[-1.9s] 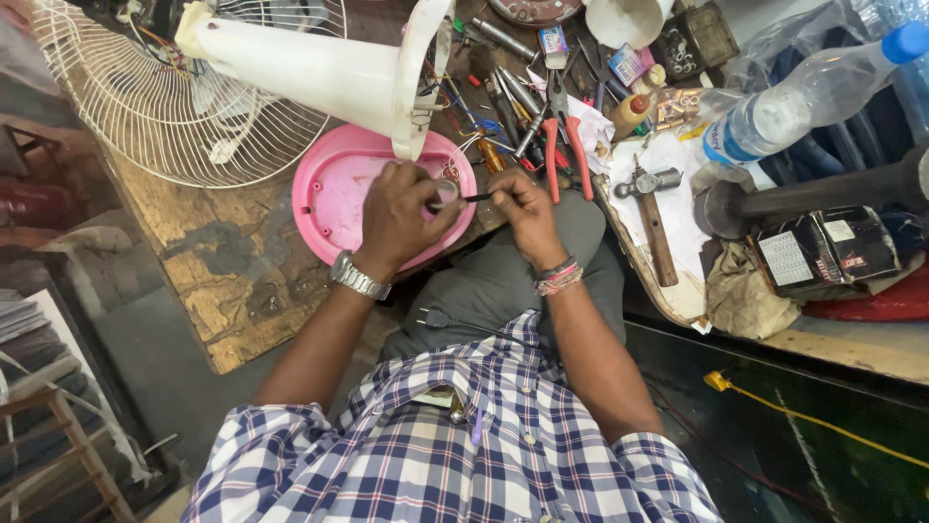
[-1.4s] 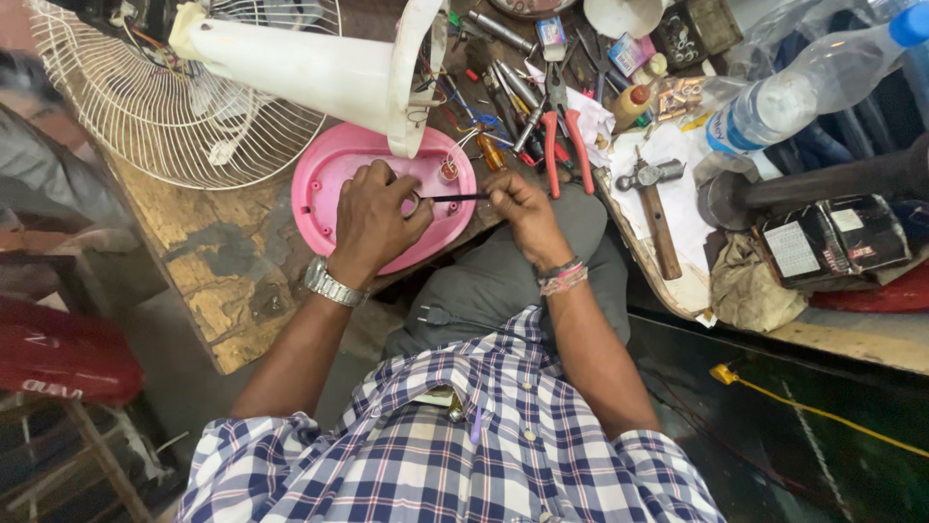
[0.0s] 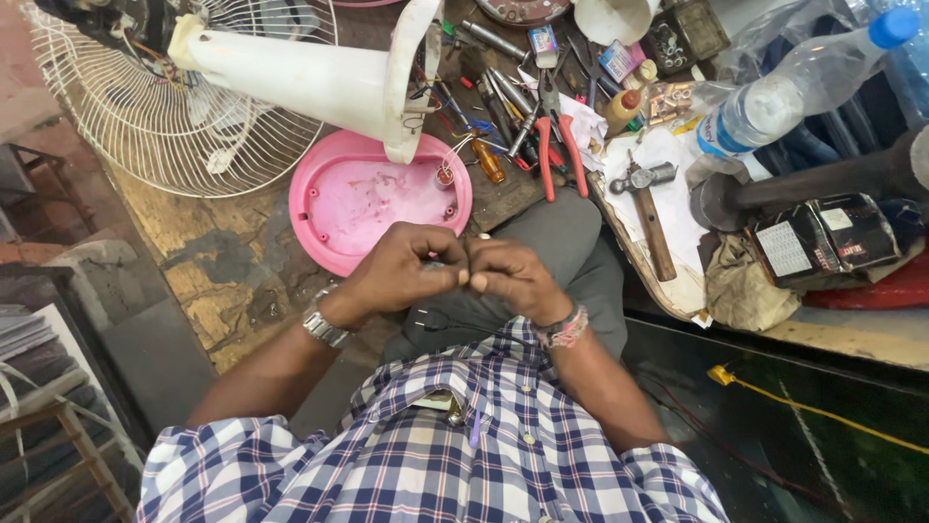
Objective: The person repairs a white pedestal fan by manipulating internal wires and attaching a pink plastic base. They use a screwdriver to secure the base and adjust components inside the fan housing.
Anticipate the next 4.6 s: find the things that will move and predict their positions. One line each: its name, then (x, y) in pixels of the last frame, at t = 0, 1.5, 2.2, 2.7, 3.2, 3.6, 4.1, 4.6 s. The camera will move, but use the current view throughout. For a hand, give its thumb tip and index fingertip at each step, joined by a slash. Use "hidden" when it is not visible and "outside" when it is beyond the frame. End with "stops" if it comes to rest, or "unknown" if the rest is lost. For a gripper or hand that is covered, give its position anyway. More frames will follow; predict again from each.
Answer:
left hand: (457, 278)/(459, 276) (475, 141)/(476, 119) (470, 137)/(471, 129) (468, 137)/(474, 127) (473, 138)/(472, 133) (471, 136)/(463, 121) stops
right hand: (472, 283)/(478, 287) (491, 124)/(524, 86) (508, 132)/(510, 110) (486, 126)/(490, 92) (480, 131)/(491, 83) (479, 128)/(496, 98) (493, 127)/(498, 96) (489, 127)/(495, 100)

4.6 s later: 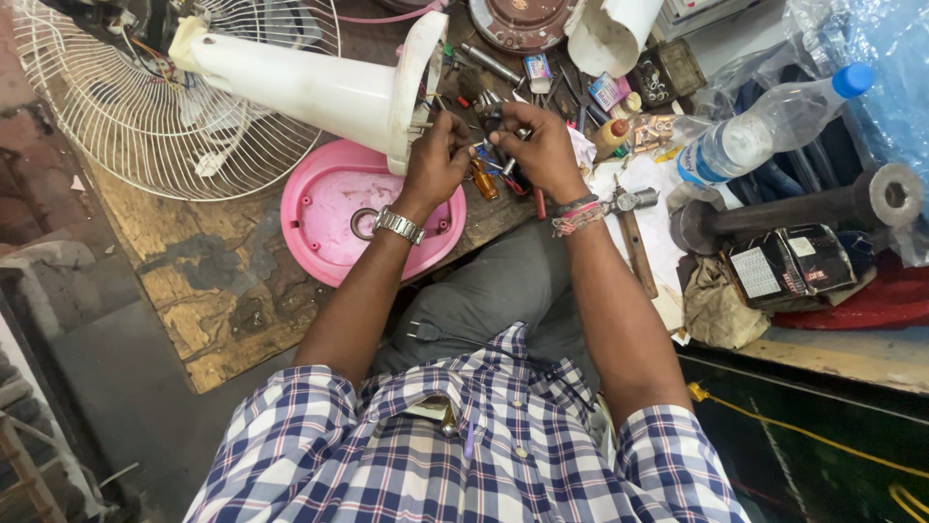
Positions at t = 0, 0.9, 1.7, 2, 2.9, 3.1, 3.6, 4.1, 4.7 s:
right hand: (491, 138)/(497, 112) (486, 145)/(506, 133) (488, 153)/(493, 148) (490, 151)/(494, 144) (496, 142)/(502, 144) (487, 136)/(493, 154) (489, 152)/(495, 148) (508, 155)/(505, 135) (497, 150)/(509, 140)

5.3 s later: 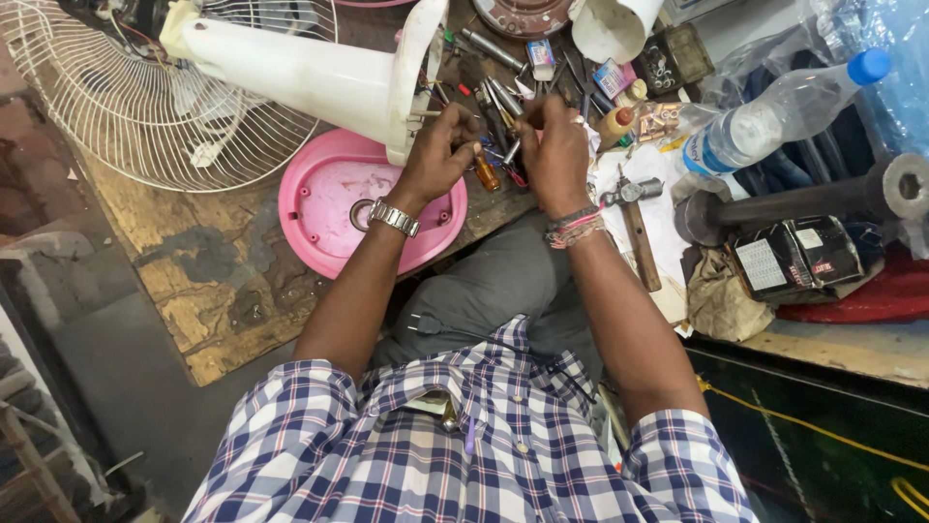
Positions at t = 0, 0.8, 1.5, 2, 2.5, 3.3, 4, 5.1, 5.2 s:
left hand: (475, 147)/(470, 129) (477, 142)/(469, 127) (472, 147)/(470, 129) (476, 148)/(466, 131) (473, 140)/(461, 128) (475, 144)/(466, 128) (472, 138)/(477, 132) (410, 201)/(405, 186) (401, 197)/(395, 182)
right hand: (518, 121)/(530, 109) (496, 148)/(495, 142) (491, 137)/(504, 120) (489, 157)/(496, 150) (495, 148)/(487, 136) (491, 147)/(492, 140) (485, 145)/(487, 136) (449, 171)/(460, 160) (435, 171)/(449, 153)

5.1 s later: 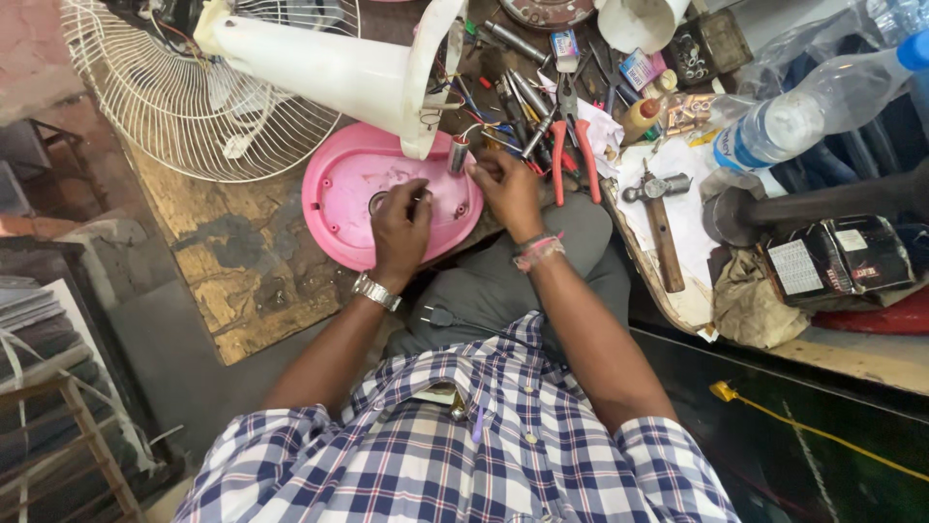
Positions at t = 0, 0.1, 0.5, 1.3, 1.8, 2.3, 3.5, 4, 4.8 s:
silver capacitor with wires: (457, 157) (457, 160) (456, 146) (450, 117) (455, 113) (445, 115) (435, 118) (428, 115) (429, 123)
left hand: (428, 196)/(424, 181) (419, 192)/(414, 177) (464, 194)/(425, 137) (458, 182)/(413, 121) (458, 185)/(414, 123) (462, 183)/(421, 116) (464, 170)/(418, 132) (460, 167)/(415, 132) (461, 175)/(416, 132)
right hand: (469, 167)/(480, 156) (455, 167)/(470, 148) (458, 142)/(471, 122) (459, 122)/(470, 108) (469, 118)/(475, 102) (457, 123)/(463, 110) (454, 106)/(446, 108) (450, 102)/(440, 109) (439, 146)/(447, 111)

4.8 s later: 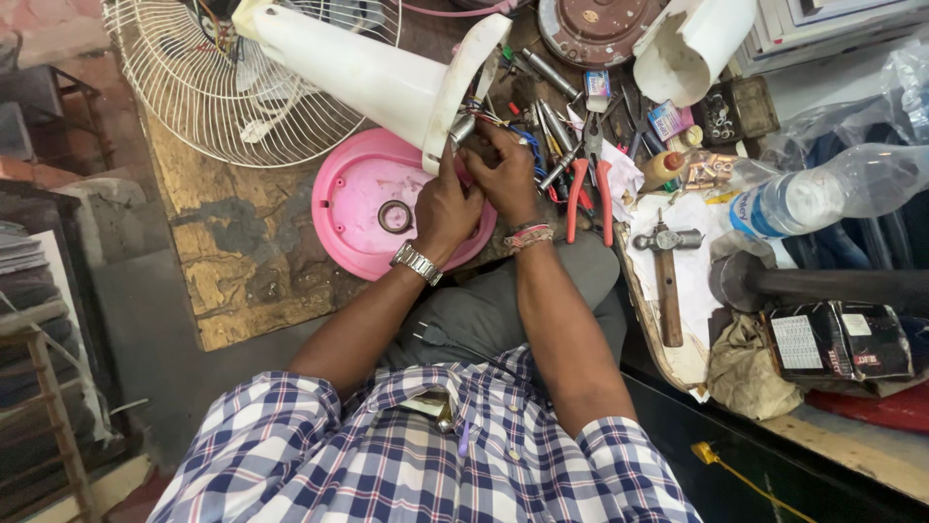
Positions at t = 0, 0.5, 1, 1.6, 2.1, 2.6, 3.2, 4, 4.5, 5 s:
silver capacitor with wires: (463, 128) (459, 127) (457, 130) (457, 146) (454, 144) (452, 136) (468, 128) stops
white pedestal fan: (325, 54) (325, 54) (325, 54) (325, 54) (325, 54) (329, 49) (332, 54) (349, 50) stops
red-handled pliers: (591, 173) (591, 173) (591, 173) (591, 173) (591, 173) (591, 173) (591, 173) (598, 166) (626, 125) (626, 125)
steel rod tool: (559, 169) (559, 169) (559, 169) (559, 169) (559, 169) (559, 169) (559, 169) (559, 169) (572, 150) (591, 137)
left hand: (481, 185)/(444, 135) (474, 184)/(440, 139) (473, 181)/(443, 138) (473, 186)/(451, 133) (438, 186)/(403, 157) (451, 167)/(424, 111) (450, 168)/(423, 112) (485, 223)/(484, 201) (505, 232)/(507, 221) (523, 220)/(525, 198)
right hand: (465, 152)/(479, 119) (461, 152)/(477, 118) (463, 152)/(475, 122) (472, 148)/(469, 131) (452, 168)/(469, 126) (451, 158)/(460, 120) (477, 167)/(494, 137) (569, 210)/(594, 186) (557, 183)/(545, 168) (591, 166)/(578, 141)

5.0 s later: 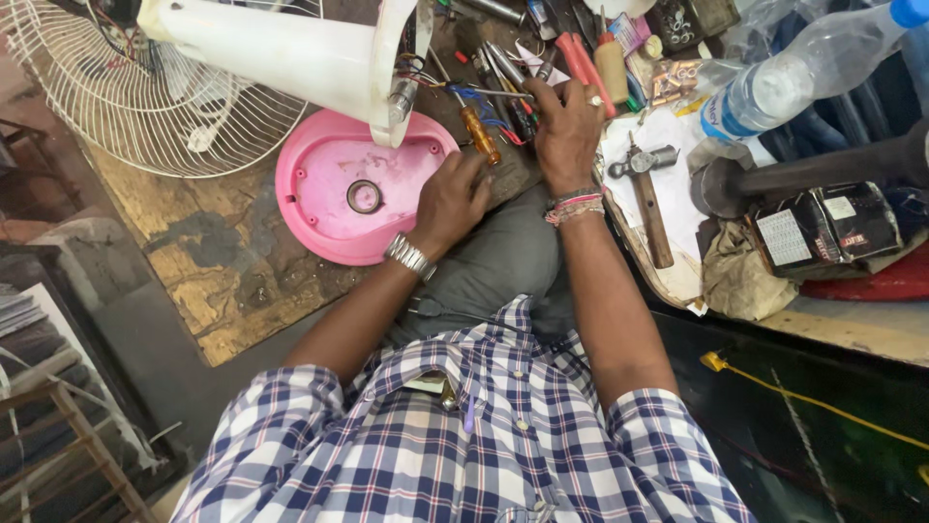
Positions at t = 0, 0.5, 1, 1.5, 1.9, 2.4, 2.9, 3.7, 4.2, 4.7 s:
white pedestal fan: (244, 44) (244, 44) (244, 44) (244, 44) (244, 44) (242, 40) (243, 38) (235, 40) (230, 35) (228, 32)
black power cord with plug: (425, 305) (425, 305) (533, 145) (469, 172) (453, 190) (446, 178) (441, 167) (421, 152) (411, 127) (422, 301)
steel rod tool: (540, 76) (521, 86) stops
left hand: (488, 179)/(485, 157) (515, 146)/(509, 141) (493, 145)/(493, 131) (444, 174)/(454, 153) (398, 159)/(403, 141) (408, 138)/(405, 101) (412, 129)/(403, 95) (382, 139)/(372, 100) (390, 135)/(353, 90) (355, 120)/(358, 107)
right hand: (548, 107)/(528, 82) (553, 105)/(552, 83) (562, 166)/(561, 135) (484, 166)/(490, 151) (462, 154)/(470, 112) (433, 92)/(443, 57) (406, 83)/(398, 78) (384, 90)/(376, 92) (409, 126)/(411, 116) (388, 130)/(379, 142)

